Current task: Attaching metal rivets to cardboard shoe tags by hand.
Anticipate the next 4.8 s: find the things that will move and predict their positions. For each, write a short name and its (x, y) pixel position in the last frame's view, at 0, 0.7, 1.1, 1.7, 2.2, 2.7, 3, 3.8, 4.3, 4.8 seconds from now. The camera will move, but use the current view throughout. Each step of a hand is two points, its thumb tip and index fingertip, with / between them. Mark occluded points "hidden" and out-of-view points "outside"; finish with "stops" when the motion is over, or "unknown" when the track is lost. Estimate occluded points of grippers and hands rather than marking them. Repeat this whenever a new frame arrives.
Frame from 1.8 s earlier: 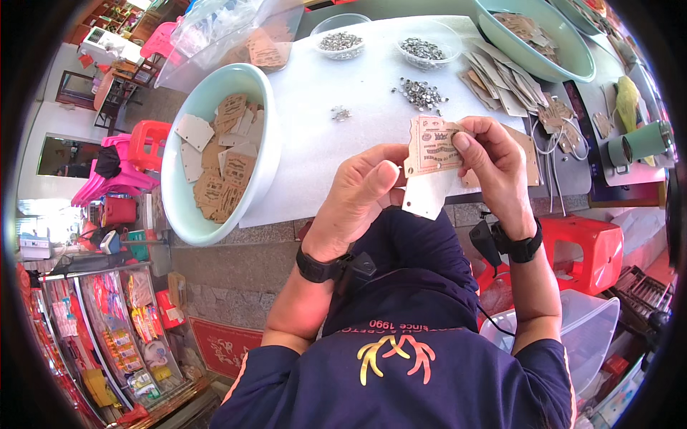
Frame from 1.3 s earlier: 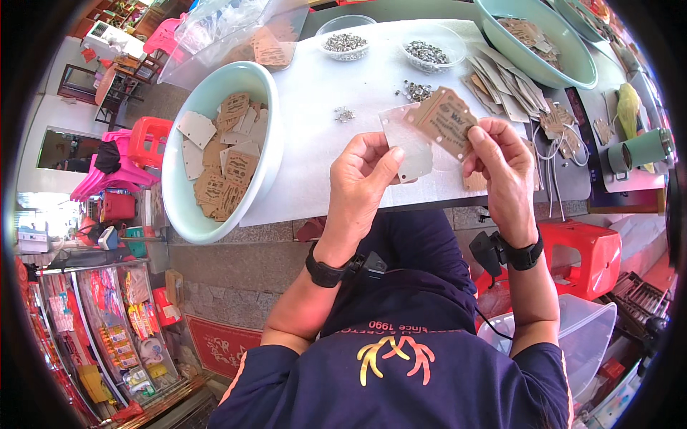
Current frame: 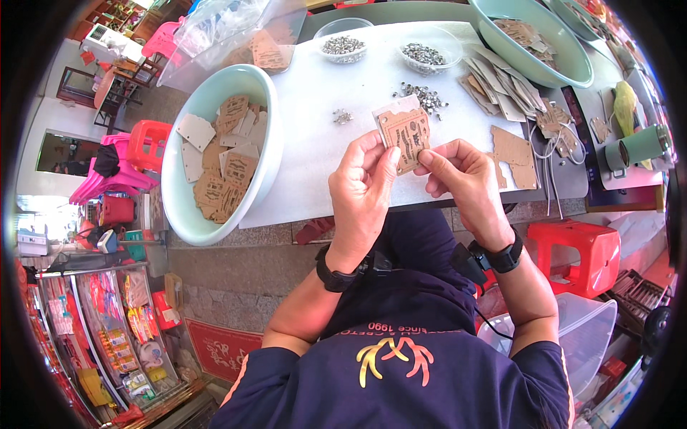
brown printed cardboard tag: (406, 138) (411, 148) (415, 155) (411, 151) (401, 149) (417, 159) (437, 169) (418, 161) (409, 159) (390, 160)
plain white backing tag: (393, 114) (382, 129) (380, 144) (371, 137) (362, 130) (385, 154) (406, 164) (378, 144) (372, 141) (350, 149)
left hand: (392, 150)/(387, 134) (387, 146)/(388, 135) (391, 145)/(400, 141) (379, 148)/(392, 134) (358, 141)/(380, 132) (362, 147)/(383, 137) (374, 155)/(392, 141) (373, 150)/(383, 145) (367, 146)/(377, 142) (358, 152)/(360, 139)
right hand: (427, 153)/(428, 159) (436, 152)/(437, 152) (439, 149)/(429, 157) (441, 162)/(414, 153) (442, 164)/(421, 158) (447, 150)/(425, 156) (448, 157)/(424, 163) (448, 162)/(435, 163) (441, 164)/(431, 165) (421, 159)/(412, 168)

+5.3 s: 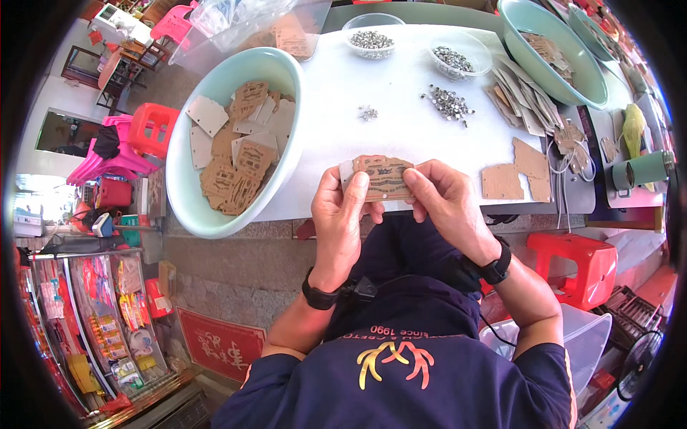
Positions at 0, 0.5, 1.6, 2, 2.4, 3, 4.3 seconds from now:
brown printed cardboard tag: (383, 178) (382, 188) (384, 188) (383, 186) (383, 184) (403, 187) (444, 208)
plain white backing tag: (348, 173) (347, 181) (350, 180) (350, 178) (350, 177) (368, 176) (416, 184)
left hand: (360, 173)/(363, 165) (358, 185)/(362, 176) (363, 185)/(366, 176) (364, 183)/(366, 175) (364, 182)/(365, 175) (382, 181)/(384, 173) (431, 194)/(428, 187)
right hand: (410, 174)/(404, 185) (401, 105)/(402, 103) (412, 105)/(412, 102) (402, 112)/(404, 108) (433, 125)/(436, 121) (431, 131)/(434, 126) (443, 180)/(442, 179)

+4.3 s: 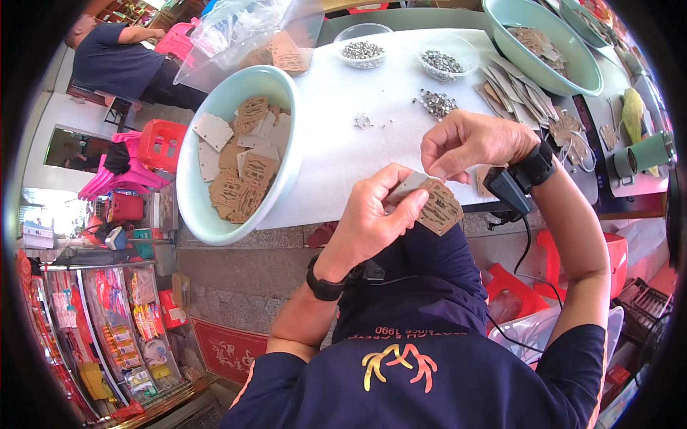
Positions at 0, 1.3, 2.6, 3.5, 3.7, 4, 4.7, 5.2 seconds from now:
brown printed cardboard tag: (437, 207) (431, 204) (419, 178) (421, 170) (419, 169) (419, 170) (421, 171) (423, 166)
plain white backing tag: (409, 186) (405, 178) (400, 152) (400, 152) (399, 152) (399, 151) (401, 159) (399, 151)
left hand: (423, 195)/(421, 188) (418, 191)/(415, 181) (393, 148)/(400, 151) (399, 151)/(405, 148) (401, 152)/(405, 150) (397, 150)/(403, 151) (399, 147)/(408, 148) (405, 152)/(408, 147)
right hand: (434, 180)/(434, 179) (434, 170)/(428, 179) (416, 155)/(411, 153) (420, 150)/(417, 149) (420, 151)/(417, 149) (419, 151)/(415, 148) (422, 148)/(416, 146) (419, 144)/(415, 145)

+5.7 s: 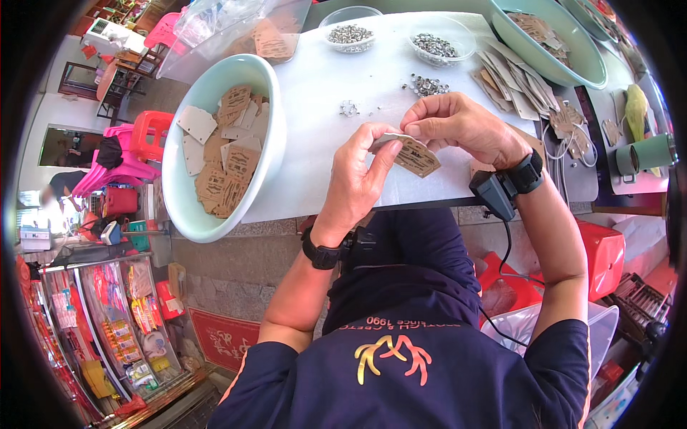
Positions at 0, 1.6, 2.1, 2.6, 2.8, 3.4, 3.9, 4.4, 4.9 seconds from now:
brown printed cardboard tag: (413, 156) (403, 151) (394, 165) stops
plain white backing tag: (386, 140) (377, 135) (393, 143) (376, 124) (377, 125) (402, 137) (399, 131) (405, 137) (406, 137)
small metal rivet: hidden hidden hidden hidden (409, 93) (403, 108) stops
left hand: (398, 145)/(398, 136) (388, 141)/(379, 122) (378, 155)/(373, 129) (364, 120)/(352, 108) (359, 112)/(349, 101) (396, 118)/(388, 102) (390, 115)/(382, 102) (397, 120)/(389, 108) (398, 122)/(389, 108)
right hand: (412, 128)/(405, 130) (424, 123)/(416, 120) (425, 112)/(423, 108) (420, 115)/(423, 110) (414, 98)/(414, 98) (415, 110)/(403, 116) (414, 110)/(403, 115) (408, 105)/(405, 117) (411, 111)/(407, 125)

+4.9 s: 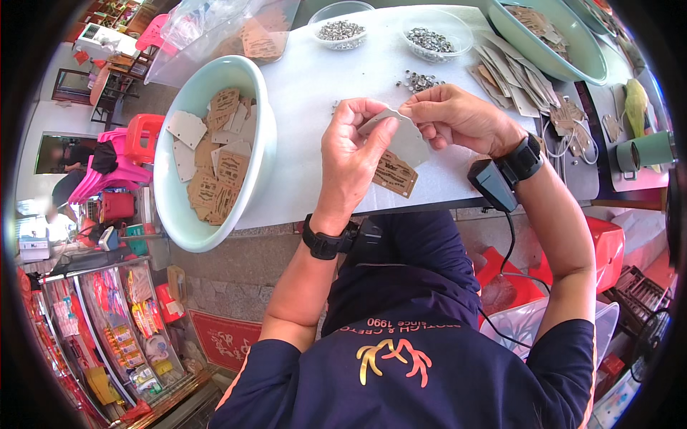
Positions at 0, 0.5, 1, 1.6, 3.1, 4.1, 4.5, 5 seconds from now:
brown printed cardboard tag: (393, 173) (393, 173) (393, 173) (393, 173) (402, 155) (408, 157) (410, 157) (401, 154)
plain white backing tag: (401, 137) (402, 139) (400, 138) (401, 140) (383, 127) (392, 124) (381, 130) (372, 134)
left hand: (393, 122)/(383, 107) (395, 123)/(382, 110) (395, 124)/(382, 110) (394, 125)/(383, 111) (393, 139)/(392, 128) (397, 131)/(386, 128) (395, 129)/(383, 120) (389, 127)/(379, 122)
right hand: (406, 110)/(402, 124) (408, 112)/(402, 123) (405, 112)/(402, 123) (410, 127)/(403, 125) (415, 125)/(404, 127) (419, 129)/(407, 131) (414, 133)/(404, 129) (405, 129)/(396, 125)

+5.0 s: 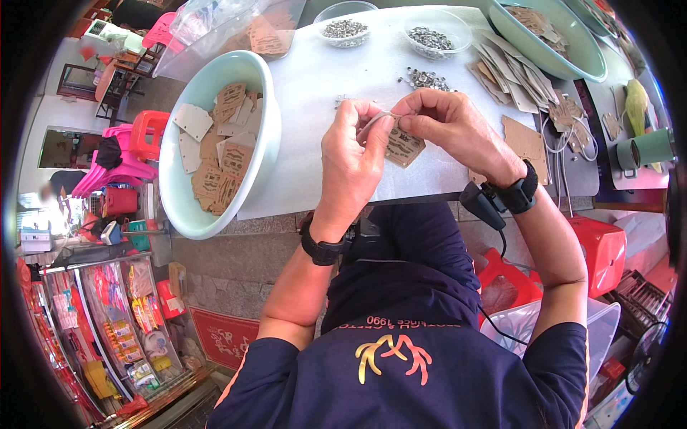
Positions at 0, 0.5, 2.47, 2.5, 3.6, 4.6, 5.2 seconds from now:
left hand: (390, 119)/(381, 114) (390, 120)/(385, 113) (393, 128)/(385, 115) (393, 127)/(385, 115) (391, 128)/(390, 115) (384, 124)/(384, 115) (385, 130)/(390, 125)
right hand: (406, 122)/(397, 118) (408, 120)/(399, 122) (413, 123)/(402, 123) (413, 124)/(401, 123) (410, 122)/(402, 107) (411, 131)/(406, 127) (411, 134)/(405, 133)

